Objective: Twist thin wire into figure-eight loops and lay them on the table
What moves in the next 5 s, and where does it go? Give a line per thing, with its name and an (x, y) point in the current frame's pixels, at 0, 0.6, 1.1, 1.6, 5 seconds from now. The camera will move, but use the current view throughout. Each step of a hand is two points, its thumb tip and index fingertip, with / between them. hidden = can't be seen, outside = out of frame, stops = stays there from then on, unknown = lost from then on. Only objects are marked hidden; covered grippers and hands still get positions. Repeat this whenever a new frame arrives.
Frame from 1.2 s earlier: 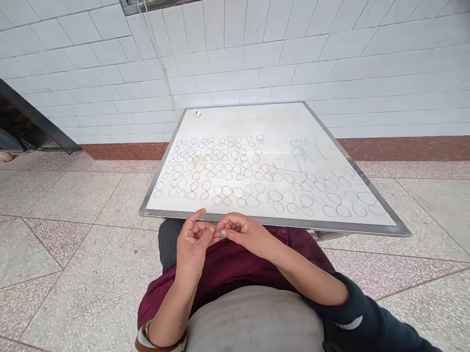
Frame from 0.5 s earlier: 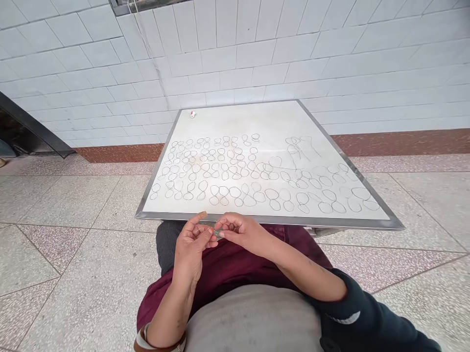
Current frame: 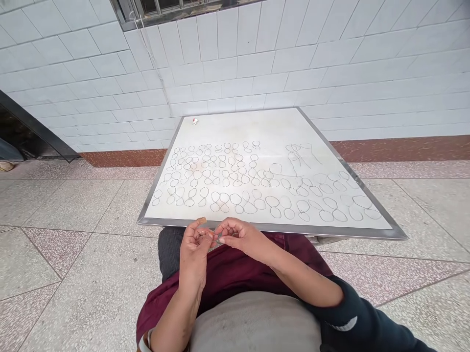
small thin wire figure-eight: (217, 238) (223, 227) (226, 219) (228, 220) (265, 143)
left hand: (212, 231)/(205, 221) (219, 218)/(211, 207) (222, 214)/(216, 202) (227, 213)/(216, 204) unknown
right hand: (220, 241)/(217, 236) (229, 222)/(223, 216) (229, 207)/(224, 210) (230, 214)/(230, 216) (282, 167)/(281, 167)

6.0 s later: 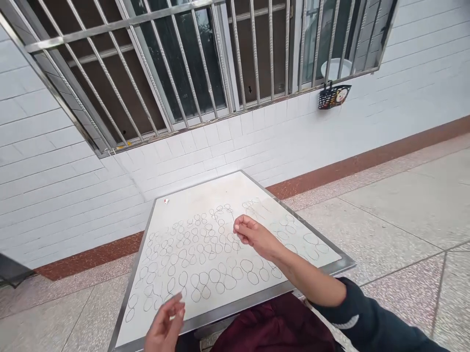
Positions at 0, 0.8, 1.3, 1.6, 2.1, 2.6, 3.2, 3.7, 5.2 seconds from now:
length of thin silver wire: (234, 227) (200, 320) (200, 332) (209, 332) (210, 347) (205, 333) (209, 334) (218, 337) (216, 329)
left hand: (184, 306)/(180, 296) (181, 310)/(168, 297) (188, 320)/(181, 308) (197, 317)/(188, 305) (193, 318)/(188, 308) (197, 321)/(198, 310) (199, 334)/(195, 307) (204, 346)/(206, 319) (214, 334)/(198, 298)
right hand: (235, 224)/(237, 228) (198, 319)/(200, 316) (199, 316)/(201, 316) (201, 310)/(202, 312) (198, 322)/(207, 340) (202, 330)/(203, 346) (210, 329)/outside (213, 309)/(216, 312) (211, 311)/(216, 314)

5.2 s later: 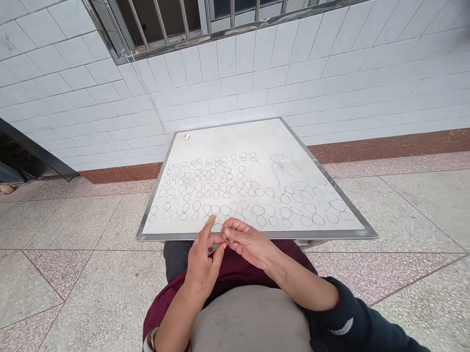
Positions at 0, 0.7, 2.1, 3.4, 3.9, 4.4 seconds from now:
length of thin silver wire: (225, 242) (223, 248) (224, 238) (222, 226) (223, 225) (228, 220)
left hand: (222, 245)/(213, 218) (215, 249)/(222, 228) (218, 235)/(208, 220) (217, 222)/(213, 212) (221, 225)/(214, 211) (220, 228)/(219, 207)
right hand: (225, 230)/(227, 233) (228, 251)/(227, 258) (233, 230)/(233, 231) (225, 225)/(235, 229) (226, 223)/(235, 227) (233, 221)/(232, 225)

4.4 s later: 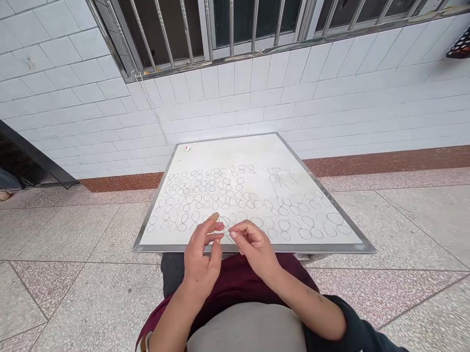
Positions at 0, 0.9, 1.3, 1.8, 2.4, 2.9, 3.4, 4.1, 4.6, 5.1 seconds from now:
length of thin silver wire: (228, 232) (232, 246) (235, 251) (233, 256) (230, 257) (232, 259) (232, 260) (234, 264) (236, 267) (230, 262)
left hand: (220, 239)/(219, 218) (229, 246)/(219, 224) (230, 246)/(215, 222) (232, 254)/(215, 224) (229, 252)/(213, 225) (232, 253)/(214, 229) (233, 254)/(218, 230) (235, 257)/(225, 239) (235, 258)/(230, 241) (227, 251)/(222, 235)
right hand: (232, 232)/(232, 236) (236, 233)/(232, 239) (236, 239)/(229, 238) (236, 252)/(223, 248) (235, 247)/(223, 241) (235, 243)/(231, 245) (231, 246)/(233, 248) (231, 252)/(232, 254) (233, 255)/(234, 259) (230, 257)/(227, 254)

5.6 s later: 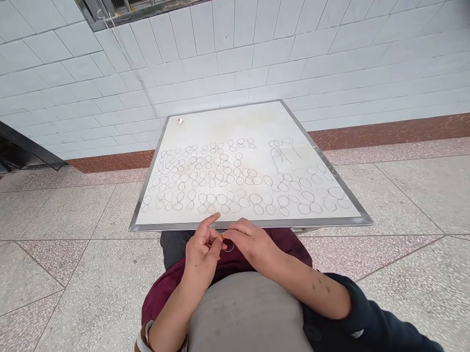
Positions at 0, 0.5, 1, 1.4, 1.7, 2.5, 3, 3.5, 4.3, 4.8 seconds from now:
length of thin silver wire: (226, 242) (227, 240) (228, 238) (225, 240) (225, 240) (222, 238) (232, 244) (231, 239) (229, 248) (226, 255)
left hand: (223, 236)/(219, 216) (225, 235)/(218, 216) (220, 233)/(213, 215) (216, 231)/(209, 215) (214, 231)/(208, 216) (212, 228)/(204, 215) (229, 235)/(217, 215) (223, 234)/(221, 220) (226, 238)/(222, 223) (226, 248)/(213, 218)
right hand: (230, 238)/(223, 245) (234, 233)/(225, 238) (229, 235)/(228, 233) (229, 237)/(226, 232) (230, 235)/(228, 235) (223, 239)/(226, 238) (227, 231)/(226, 235) (229, 224)/(229, 228) (224, 234)/(224, 236) (219, 236)/(213, 242)

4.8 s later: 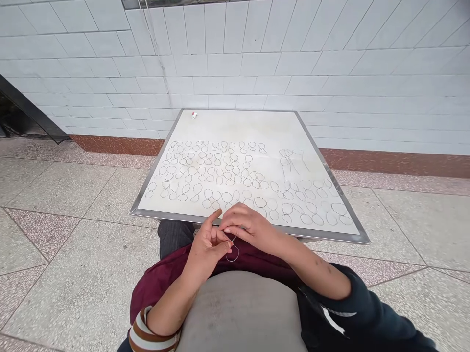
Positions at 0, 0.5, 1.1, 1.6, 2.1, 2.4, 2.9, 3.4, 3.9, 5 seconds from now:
left hand: (233, 242)/(221, 211) (237, 250)/(229, 219) (238, 247)/(225, 216) (234, 243)/(220, 213) (236, 245)/(223, 213) (237, 246)/(225, 215) (236, 241)/(223, 214) (236, 240)/(225, 218) (237, 242)/(225, 215) (236, 242)/(222, 213)
right hand: (229, 228)/(222, 233) (233, 236)/(231, 253) (234, 234)/(226, 243) (237, 230)/(225, 226) (232, 230)/(226, 234) (236, 229)/(233, 240) (236, 226)/(234, 227) (233, 229)/(237, 231) (232, 229)/(233, 231) (233, 229)/(231, 229)

